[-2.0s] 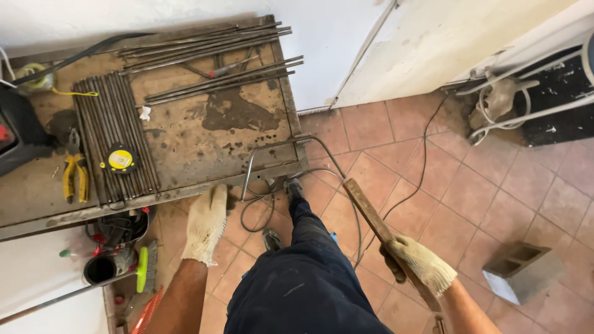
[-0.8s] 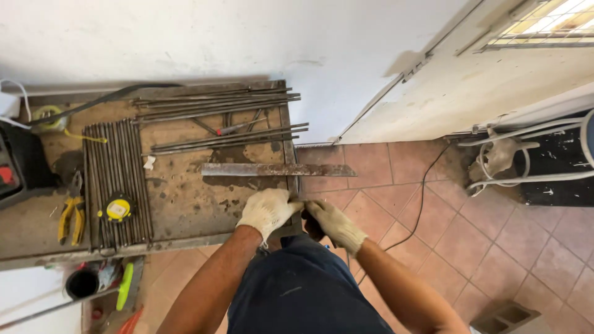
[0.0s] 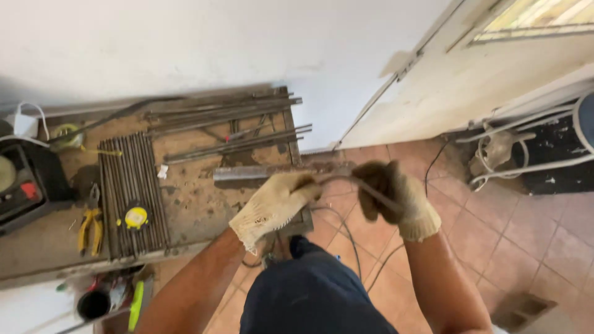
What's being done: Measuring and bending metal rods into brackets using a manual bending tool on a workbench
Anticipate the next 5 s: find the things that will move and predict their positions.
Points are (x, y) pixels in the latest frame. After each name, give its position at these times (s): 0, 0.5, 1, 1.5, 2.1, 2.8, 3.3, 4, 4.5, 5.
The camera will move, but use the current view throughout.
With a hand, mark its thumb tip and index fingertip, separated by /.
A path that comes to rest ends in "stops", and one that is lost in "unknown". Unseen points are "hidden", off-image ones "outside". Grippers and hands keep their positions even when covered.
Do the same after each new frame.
rusty square metal tube: (283, 171) (283, 171) (283, 171) (283, 171) (285, 174) (324, 229) (321, 229) (349, 224) (345, 220) (343, 219)
U-shaped bent metal rod: (329, 178) (292, 207) stops
left hand: (318, 189)/(320, 199) (280, 212)/(288, 199) (274, 211)/(273, 209) (276, 210)/(272, 212) (274, 209)/(270, 214) (275, 210)/(269, 216) (278, 210)/(270, 216) (279, 208)/(276, 212) (276, 209)/(271, 212) (278, 208)/(271, 214)
right hand: (355, 169)/(343, 175) (325, 217)/(322, 212) (331, 216)/(326, 216) (330, 215)/(326, 216) (284, 188)/(287, 171) (321, 242)/(329, 226) (316, 239)/(326, 218) (336, 228)/(349, 213) (335, 226)/(346, 211) (335, 224)/(344, 211)

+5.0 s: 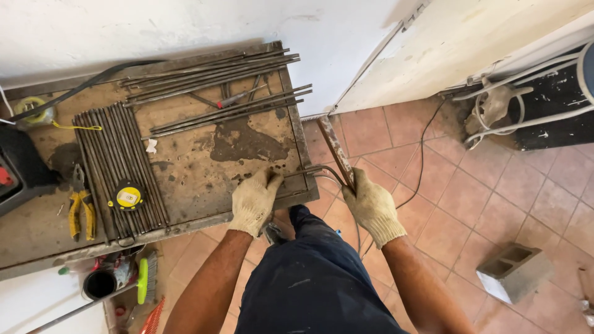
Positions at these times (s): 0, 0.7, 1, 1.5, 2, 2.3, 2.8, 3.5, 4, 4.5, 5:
rusty square metal tube: (351, 182) (328, 191) (340, 180) (387, 208) (402, 261) (384, 237) (369, 225) (360, 235) (360, 235) (406, 284) (353, 174)
left hand: (282, 175)/(274, 181) (285, 176)/(276, 185) (282, 176)/(272, 183) (282, 177)/(272, 185) (280, 177)/(273, 188) (284, 176)/(275, 183) (282, 176)/(278, 181) (278, 176)/(277, 177) (278, 175)/(279, 177) (238, 191)/(245, 185) (251, 222)/(251, 202)
right hand: (343, 187)/(351, 173) (322, 199)/(331, 189) (332, 191)/(343, 177) (383, 212)/(374, 205) (392, 252)/(389, 258) (371, 228)/(369, 235) (358, 215)/(353, 218) (353, 216)/(348, 221) (353, 219)/(346, 222) (398, 276)/(390, 284) (353, 180)/(352, 171)

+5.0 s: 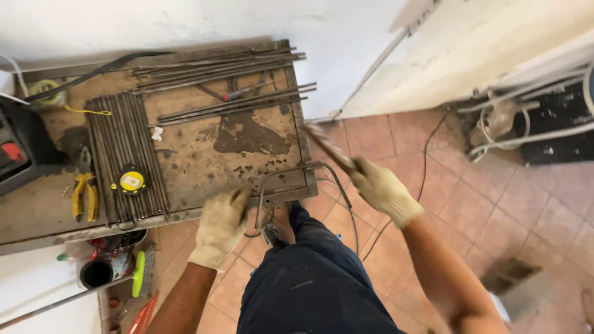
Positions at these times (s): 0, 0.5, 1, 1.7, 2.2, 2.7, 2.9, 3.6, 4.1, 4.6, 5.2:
rusty square metal tube: (353, 171) (270, 132) stops
U-shaped bent metal rod: (293, 169) (293, 169) (292, 168) (285, 158) (276, 164) (265, 166) stops
yellow and black tape measure: (132, 181) (132, 181) (132, 181) (132, 181) (132, 181) (132, 181) (132, 181) (132, 181) (132, 181) (129, 174) (261, 183)
left hand: (249, 212)/(250, 192) (259, 211)/(255, 190) (247, 195)/(255, 179) (246, 148)/(252, 158) (243, 151)/(247, 162) (222, 154)/(222, 167) (221, 154)/(215, 168) (219, 151)/(215, 163) (206, 159)/(195, 164) (145, 178)/(121, 163) (271, 202)/(246, 161)
right hand: (351, 174)/(351, 167) (263, 146)/(261, 131) (326, 163)/(326, 171) (331, 143)/(319, 149) (311, 138)/(311, 133) (290, 136)/(305, 139) (292, 137)/(303, 139) (299, 146)/(305, 139) (297, 149)/(300, 140) (296, 175)/(291, 165) (274, 188)/(263, 148)

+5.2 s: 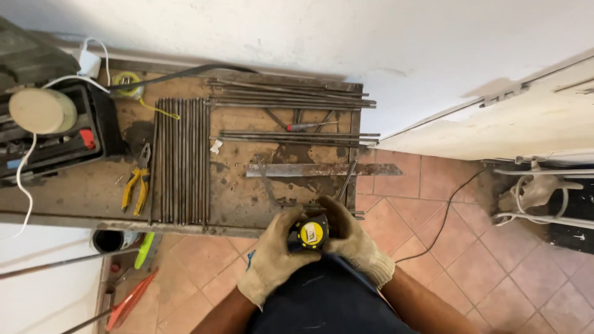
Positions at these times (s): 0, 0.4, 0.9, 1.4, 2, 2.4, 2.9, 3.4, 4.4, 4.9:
yellow and black tape measure: (310, 233) (315, 245) (333, 239) (329, 248) (377, 177) (363, 173) (379, 160) stops
left hand: (317, 257)/(301, 208) (310, 235)/(312, 230) (317, 242)/(322, 230) (320, 249)/(323, 238) (240, 160)/(239, 152) (263, 159)/(260, 150) (262, 156)/(260, 151) (264, 154)/(263, 148) stops
right hand: (327, 249)/(319, 198) (308, 257)/(302, 210) (328, 254)/(316, 199) (323, 266)/(309, 210) (362, 178)/(363, 175) (345, 168)/(348, 158) (370, 162)/(376, 155) stops

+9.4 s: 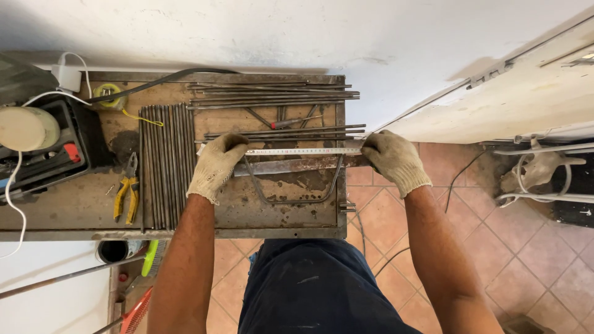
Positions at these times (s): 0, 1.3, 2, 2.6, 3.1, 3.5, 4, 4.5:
U-shaped bent metal rod: (296, 201) (296, 201) (296, 201) (296, 201) (296, 201) (296, 201) (285, 202) (337, 185)
yellow and black tape measure: (369, 150) (369, 150) (369, 150) (353, 169) (204, 186) stops
left hand: (249, 147)/(249, 140) (250, 148)/(249, 141) (248, 148)/(248, 140) (261, 151)/(261, 136) (229, 183)/(206, 174) (262, 198)/(252, 205) (268, 188)/(265, 179) (329, 195)/(333, 187)
right hand: (362, 149)/(366, 146) (362, 150)/(365, 146) (363, 151)/(365, 146) (327, 165)/(325, 149) (324, 157)/(330, 142) (337, 177)/(350, 180) (322, 185)/(327, 180) (370, 201)/(383, 165)

